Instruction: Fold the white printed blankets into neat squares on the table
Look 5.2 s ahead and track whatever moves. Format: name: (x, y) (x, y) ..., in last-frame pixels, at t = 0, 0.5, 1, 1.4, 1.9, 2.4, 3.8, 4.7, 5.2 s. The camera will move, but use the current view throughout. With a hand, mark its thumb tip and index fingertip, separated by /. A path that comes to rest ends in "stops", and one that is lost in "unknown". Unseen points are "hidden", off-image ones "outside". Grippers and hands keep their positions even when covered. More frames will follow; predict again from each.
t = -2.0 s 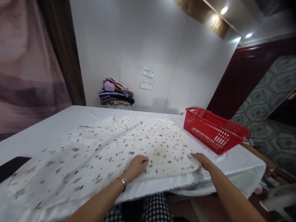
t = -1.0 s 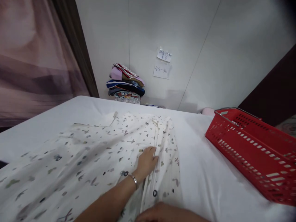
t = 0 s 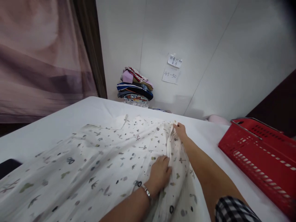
white printed blanket: (111, 163) (103, 200) (116, 213) (116, 197) (120, 196) outside outside (129, 201) (135, 213)
left hand: (169, 169)/(171, 163) (179, 170)/(177, 171) (179, 196)/(176, 188) (172, 198)/(171, 187) (166, 217)/(165, 221) outside outside (158, 150)/(162, 146) (148, 165)/(153, 159)
right hand: (174, 125)/(174, 128) (181, 168)/(179, 162) (185, 180)/(188, 183) (179, 192)/(174, 174) (165, 196)/(162, 186) outside outside outside/(285, 165) outside

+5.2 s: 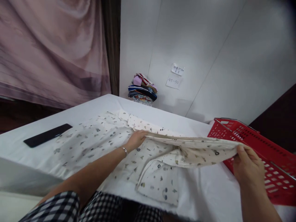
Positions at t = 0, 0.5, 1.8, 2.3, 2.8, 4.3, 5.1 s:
white printed blanket: (134, 154) (135, 153) (140, 149) (164, 144) (154, 162) (139, 164) (141, 164)
left hand: (145, 137)/(149, 135) (143, 134)/(146, 133) (142, 115)/(144, 112) (153, 80)/(156, 79) (160, 126)/(161, 128) (115, 176)/(126, 172) (88, 148)/(94, 143)
right hand: (238, 145)/(237, 144) (235, 146)/(235, 145) (237, 135)/(235, 135) unknown

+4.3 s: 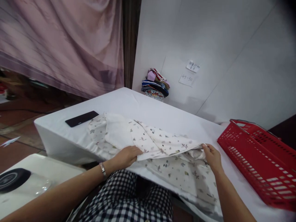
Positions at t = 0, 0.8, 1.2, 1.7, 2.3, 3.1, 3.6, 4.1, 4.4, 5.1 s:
white printed blanket: (155, 151) (156, 151) (160, 154) (160, 148) (157, 148) (158, 149) (159, 150) (160, 151) stops
left hand: (136, 157)/(144, 156) (117, 131)/(121, 127) (114, 150)/(121, 146) (122, 133)/(124, 133) (137, 120)/(135, 118) (128, 128)/(128, 132) (125, 136)/(124, 134) unknown
right hand: (203, 144)/(202, 146) (199, 154)/(197, 155) stops

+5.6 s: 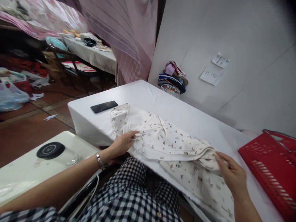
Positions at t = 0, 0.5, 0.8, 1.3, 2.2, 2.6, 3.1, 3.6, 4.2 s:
left hand: (131, 142)/(138, 133) (136, 141)/(141, 133) (133, 141)/(139, 135) (132, 145)/(131, 149) (161, 138)/(159, 140) (160, 142)/(161, 141) (160, 140)/(163, 141) (161, 141)/(166, 141) (162, 142)/(166, 142)
right hand: (215, 158)/(215, 153) (168, 154)/(165, 152) (168, 154)/(165, 154) (168, 154)/(166, 153) (160, 144)/(160, 137) (161, 142)/(159, 143) (163, 142)/(164, 148) (161, 144)/(163, 151) (159, 146)/(163, 153)

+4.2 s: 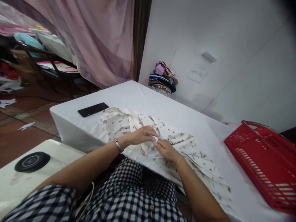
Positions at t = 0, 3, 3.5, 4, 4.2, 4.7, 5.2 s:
white printed blanket: (166, 145) hidden (171, 108) (168, 124) (167, 126) (163, 129) (163, 130)

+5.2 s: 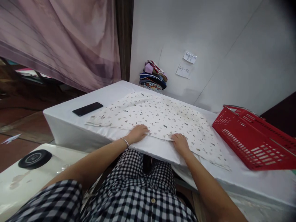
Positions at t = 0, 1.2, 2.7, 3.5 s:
left hand: (146, 134)/(150, 133) (158, 135)/(158, 137) (154, 140)/(154, 139) (140, 136)/(139, 138)
right hand: (175, 140)/(171, 138) (168, 137)/(167, 139) (157, 140)/(155, 139) (151, 140)/(149, 138)

